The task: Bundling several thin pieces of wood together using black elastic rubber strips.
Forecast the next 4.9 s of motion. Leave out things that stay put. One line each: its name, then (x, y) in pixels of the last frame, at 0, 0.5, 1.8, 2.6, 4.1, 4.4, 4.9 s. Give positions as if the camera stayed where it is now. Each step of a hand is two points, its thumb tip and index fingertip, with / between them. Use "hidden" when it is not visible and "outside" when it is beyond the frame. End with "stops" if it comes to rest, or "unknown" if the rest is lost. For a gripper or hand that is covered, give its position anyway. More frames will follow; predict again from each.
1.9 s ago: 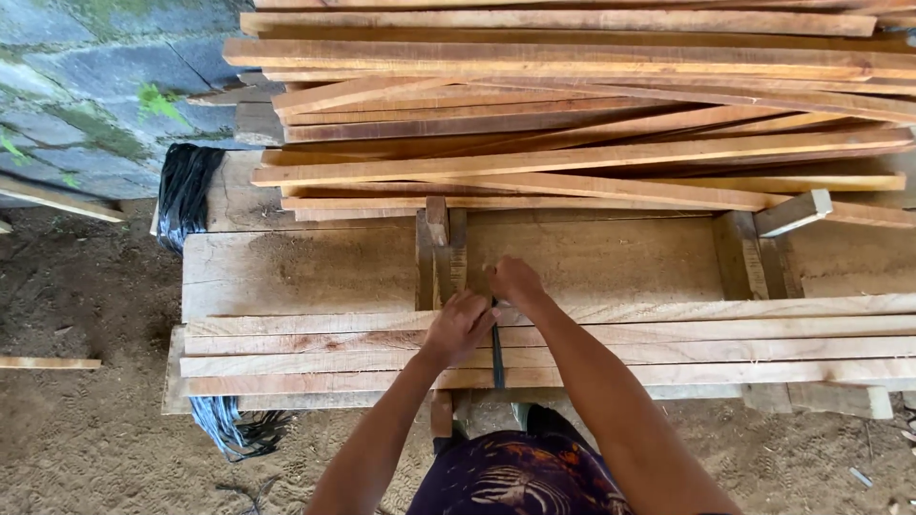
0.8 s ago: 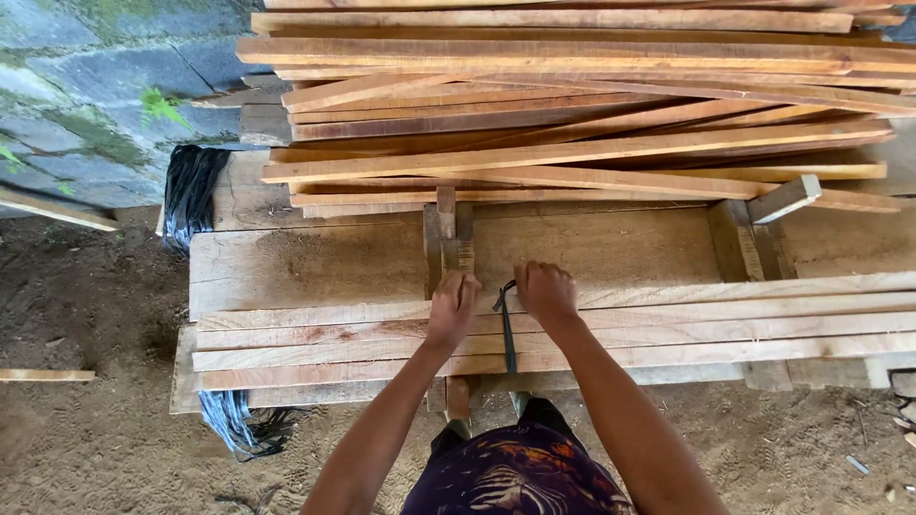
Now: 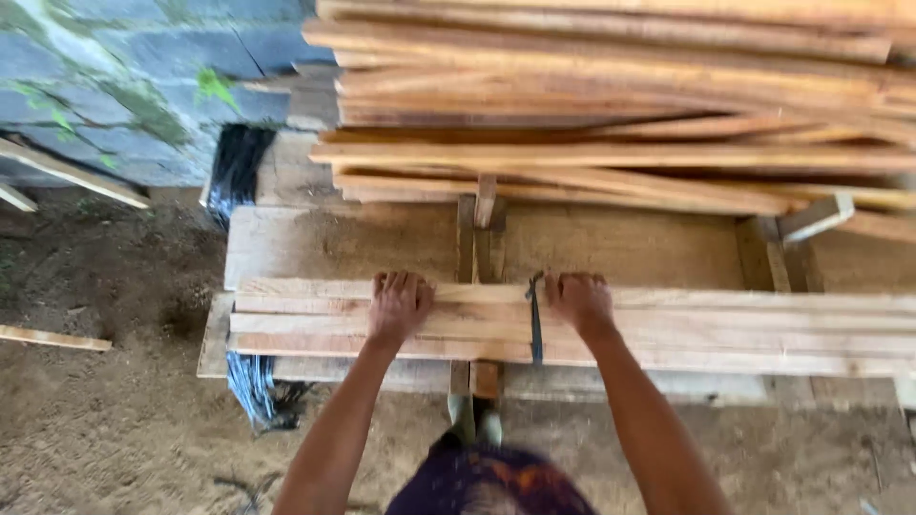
bundle of pale wooden slats: (615, 326) (616, 313) (584, 295) (634, 310) stops
black rubber strip: hidden hidden hidden (231, 301) (582, 347) (634, 315) (638, 277)
left hand: (426, 285)/(420, 288) (427, 292)/(409, 264) (229, 319)/(234, 312) (211, 317)/(222, 317) (534, 335)/(539, 329) (596, 304)/(609, 313) (606, 266)/(612, 263)
right hand: (545, 278)/(561, 298) (552, 286)/(566, 270) (375, 332)/(420, 282) (370, 329)/(419, 278) (687, 376)/(681, 369) (686, 340)/(690, 301) (700, 298)/(690, 283)

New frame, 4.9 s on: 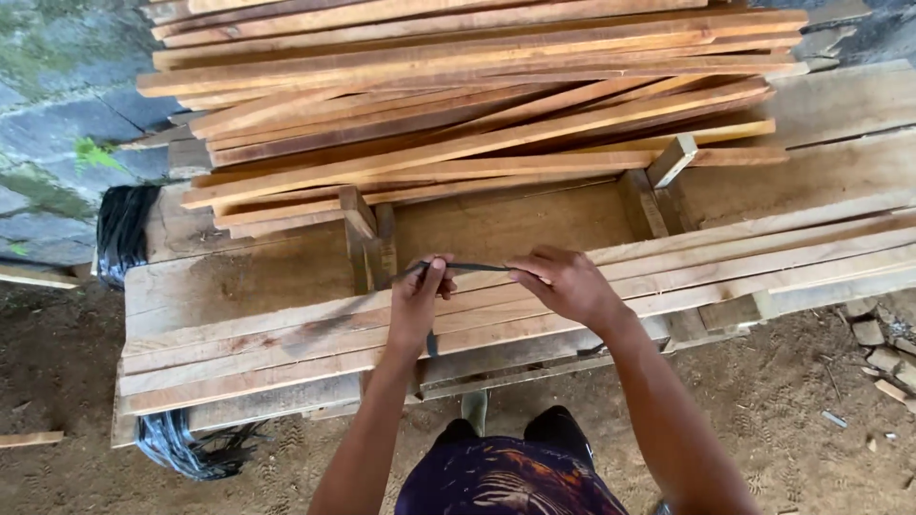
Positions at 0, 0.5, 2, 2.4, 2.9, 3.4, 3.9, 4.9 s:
black rubber strip: (465, 266) (568, 239) (614, 236) (616, 239) (617, 251) (619, 268) (628, 253) (648, 287)
left hand: (439, 261)/(449, 256) (516, 257)/(515, 260) (586, 334)/(588, 268) (592, 355)/(609, 364) (621, 329)/(615, 318) (615, 324)/(614, 317) (615, 343)/(624, 318) (630, 322)/(642, 303)
right hand: (517, 275)/(504, 263) (640, 238)/(632, 237) (611, 237)/(606, 241) (623, 242)/(607, 240) (615, 244)/(608, 252) (599, 252)/(601, 258) (605, 242)/(603, 235) (667, 247)/(660, 244)

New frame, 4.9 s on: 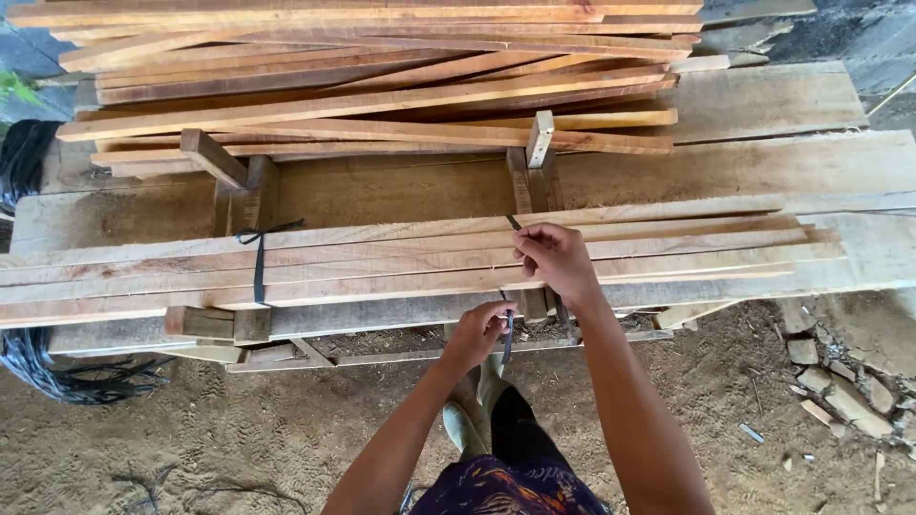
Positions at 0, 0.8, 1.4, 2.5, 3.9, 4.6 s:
black rubber strip: (510, 286) (499, 260) (503, 249) (504, 254) (499, 248) (506, 243)
left hand: (499, 322)/(514, 303) (501, 238)/(498, 241) (508, 215)/(506, 218) (507, 246)/(505, 240) (499, 210)/(500, 227) (491, 184)/(505, 196)
right hand: (517, 245)/(514, 241) (504, 220)/(509, 232) (512, 198)/(499, 203) (518, 198)/(523, 205) (514, 221)/(517, 220) (507, 172)/(505, 183)

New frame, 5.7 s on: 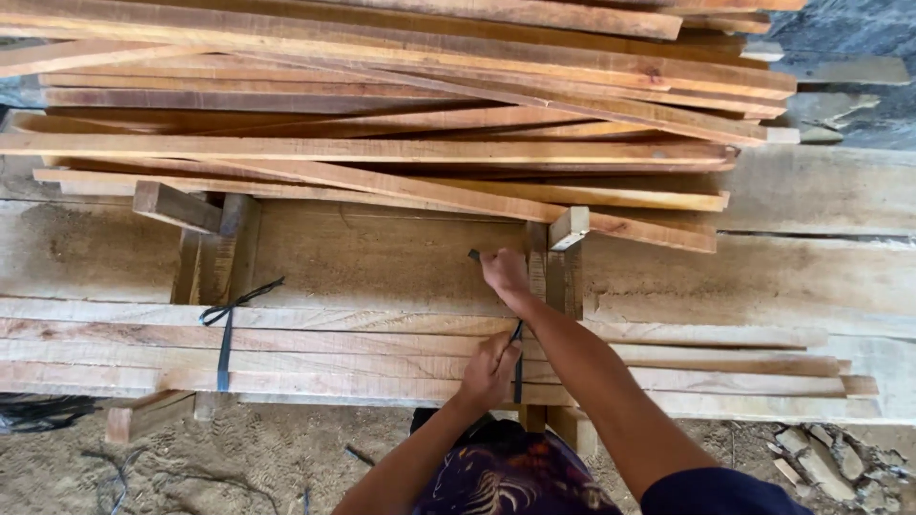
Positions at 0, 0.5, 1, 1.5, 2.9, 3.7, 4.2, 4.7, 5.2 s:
black rubber strip: (518, 336) (519, 333) (525, 338) (525, 342) (516, 333) (521, 347) (521, 351) (513, 353) (523, 355)
left hand: (515, 334)/(510, 367) (497, 298)/(511, 313) (515, 322)/(528, 320) (521, 316)/(525, 336) (502, 301)/(502, 330) (505, 311)/(501, 337) (509, 320)/(514, 353) (502, 314)/(509, 341) (510, 324)/(517, 355)
right hand: (487, 255)/(493, 272) (502, 240)/(497, 249) (519, 255)/(510, 263) (524, 254)/(513, 265) (493, 271)/(491, 266) (512, 244)/(515, 269) (484, 274)/(497, 289) (481, 255)/(489, 277) (482, 272)/(496, 287)

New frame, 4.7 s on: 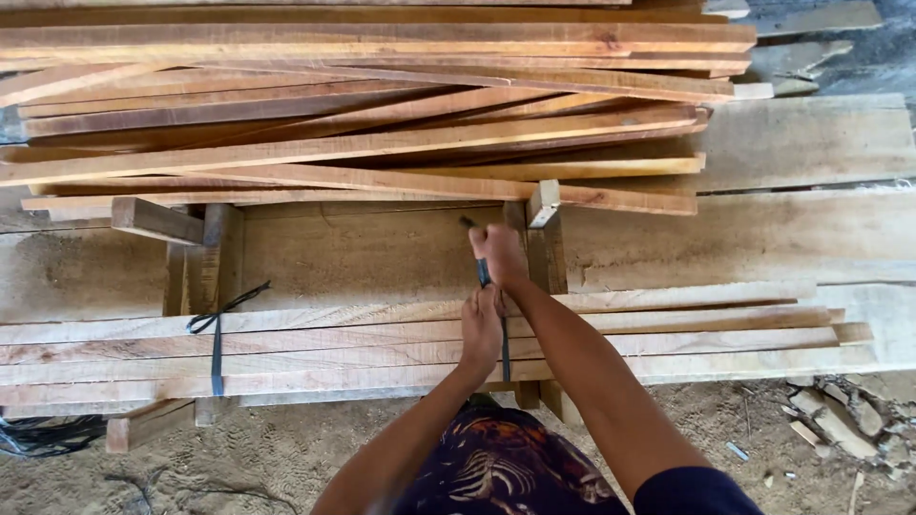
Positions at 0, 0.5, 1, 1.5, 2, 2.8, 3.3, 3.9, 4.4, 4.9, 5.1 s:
left hand: (487, 286)/(496, 312) (495, 293)/(504, 323) (487, 285)/(493, 319) (501, 301)/(507, 333) (484, 298)/(502, 325) (504, 304)/(500, 294) (498, 257)/(496, 276) (507, 286)/(496, 308) (505, 278)/(509, 299) (518, 300)/(516, 291) (520, 307)/(510, 291)
right hand: (468, 234)/(477, 256) (470, 250)/(484, 264) (468, 248)/(480, 263) (486, 233)/(494, 255) (467, 269)/(478, 283) (544, 243)/(546, 260) (519, 322)/(510, 309) (509, 331)/(509, 319) (517, 325)/(515, 323) (545, 297)/(531, 269) (537, 285)/(531, 252)

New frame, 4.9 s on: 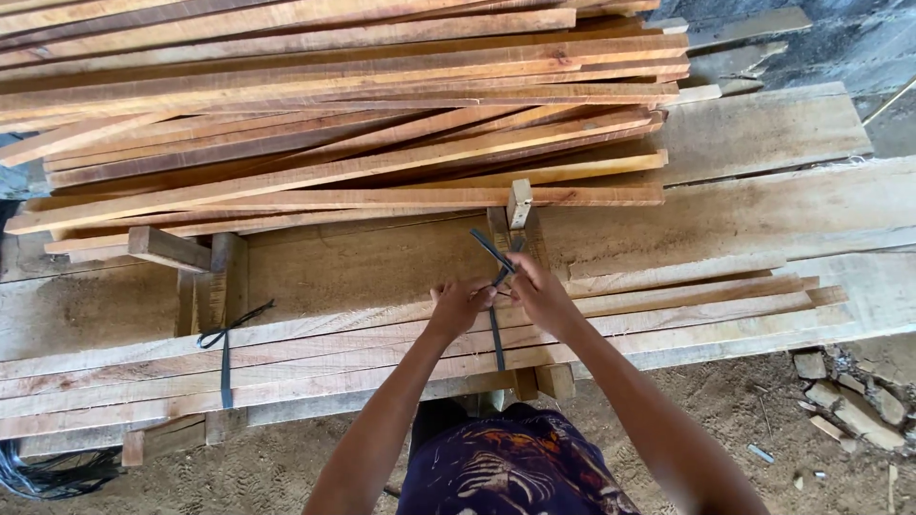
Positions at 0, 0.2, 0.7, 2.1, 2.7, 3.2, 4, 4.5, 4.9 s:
left hand: (496, 289)/(496, 284) (499, 297)/(490, 285) (493, 293)/(490, 291) (483, 295)/(475, 295) stops
right hand: (516, 280)/(503, 258) (507, 267)/(500, 240) (489, 280)/(491, 256) (495, 297)/(494, 294) (494, 297)/(493, 294) (494, 293)/(492, 299) (493, 288)/(489, 295) stops

